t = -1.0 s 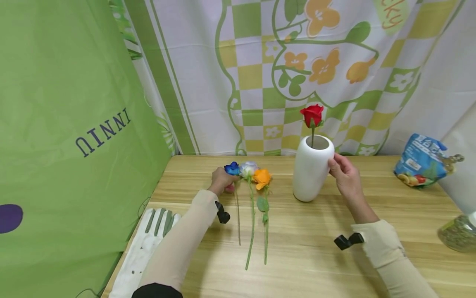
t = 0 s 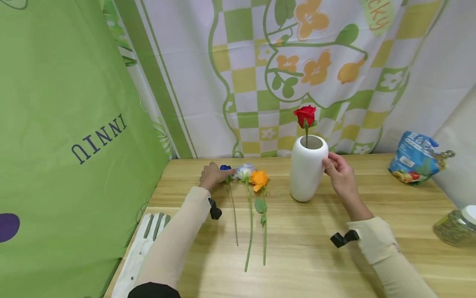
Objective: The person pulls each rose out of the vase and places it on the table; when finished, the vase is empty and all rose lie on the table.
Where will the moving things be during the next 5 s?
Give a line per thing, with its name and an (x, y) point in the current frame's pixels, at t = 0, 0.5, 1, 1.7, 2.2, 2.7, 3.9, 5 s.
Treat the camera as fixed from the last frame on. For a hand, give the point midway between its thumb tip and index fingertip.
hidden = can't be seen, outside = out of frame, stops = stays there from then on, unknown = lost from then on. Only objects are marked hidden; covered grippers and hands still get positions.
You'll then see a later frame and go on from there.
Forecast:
red rose: (306, 117) (306, 117) (306, 117) (308, 117) (308, 110) (300, 96) (302, 67) (276, 11)
left hand: (230, 169) (246, 145) (297, 129) (311, 134) (310, 126) (304, 115) (307, 91) (283, 33)

